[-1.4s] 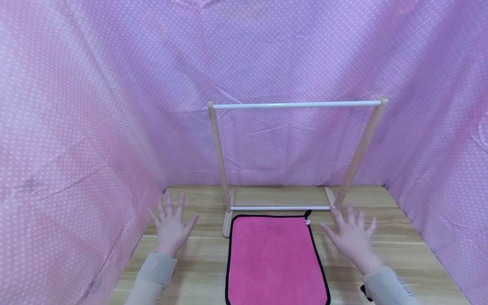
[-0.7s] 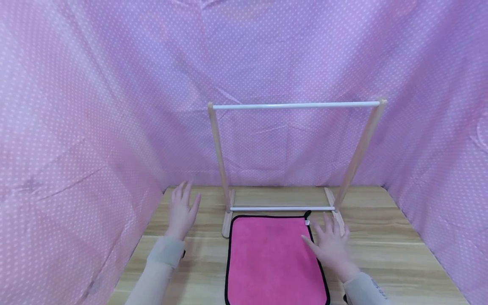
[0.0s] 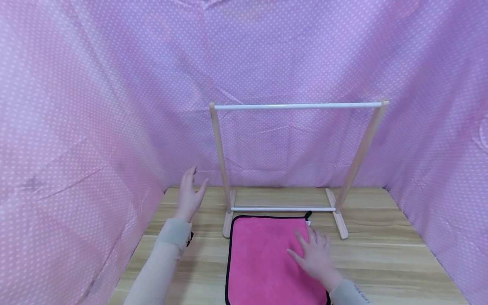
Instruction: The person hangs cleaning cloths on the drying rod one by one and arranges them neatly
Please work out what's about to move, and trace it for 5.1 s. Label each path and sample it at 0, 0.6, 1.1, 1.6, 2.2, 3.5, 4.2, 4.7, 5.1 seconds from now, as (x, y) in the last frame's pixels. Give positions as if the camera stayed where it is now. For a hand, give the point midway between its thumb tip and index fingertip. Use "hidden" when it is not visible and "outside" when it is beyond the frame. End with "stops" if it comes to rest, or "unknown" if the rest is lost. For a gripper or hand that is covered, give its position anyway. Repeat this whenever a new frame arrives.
left hand: (199, 173) (208, 155) (215, 144) stops
right hand: (291, 243) (278, 253) (271, 259) (266, 266) (264, 275) (266, 274) (269, 272) (274, 270) (272, 267)

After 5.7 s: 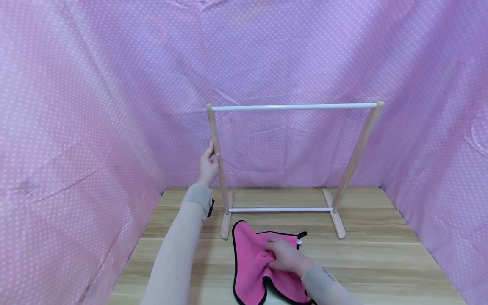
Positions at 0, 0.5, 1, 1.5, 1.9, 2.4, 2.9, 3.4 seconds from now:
pink cleaning cloth with black trim: (271, 258) (268, 251) (267, 241) (268, 222) (268, 210) (268, 186) (266, 160) (262, 125)
right hand: (266, 264) (265, 255) (263, 242) (267, 223) (270, 209) (273, 184) (272, 154) (269, 117)

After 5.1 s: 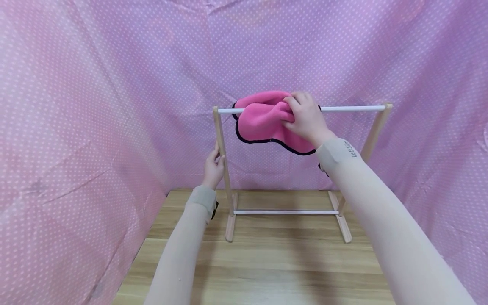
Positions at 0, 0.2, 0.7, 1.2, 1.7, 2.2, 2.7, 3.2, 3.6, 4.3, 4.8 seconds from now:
pink cleaning cloth with black trim: (275, 119) (275, 122) (274, 123) (275, 123) (276, 124) (276, 125) (278, 126) (278, 125) (280, 127) stops
left hand: (218, 148) (218, 148) (218, 148) (218, 147) (224, 130) (233, 117) (226, 105) (217, 112) (221, 122) (223, 126) (224, 133)
right hand: (282, 109) (278, 115) (276, 115) (295, 106) (323, 110) (317, 111) (322, 101) (338, 99) (339, 108) (333, 126) (337, 124)

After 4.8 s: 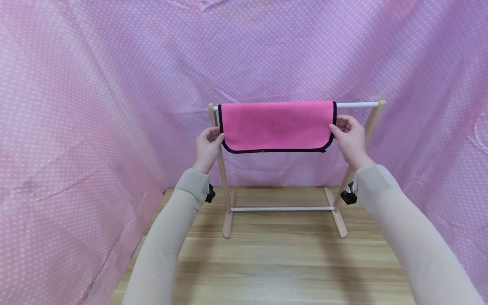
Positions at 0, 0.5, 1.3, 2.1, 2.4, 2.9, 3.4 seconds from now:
left hand: (220, 131) (222, 133) (229, 137) (224, 143) (224, 144) (225, 148) (226, 149)
right hand: (332, 121) (329, 125) (321, 132) (323, 137) (324, 139) stops

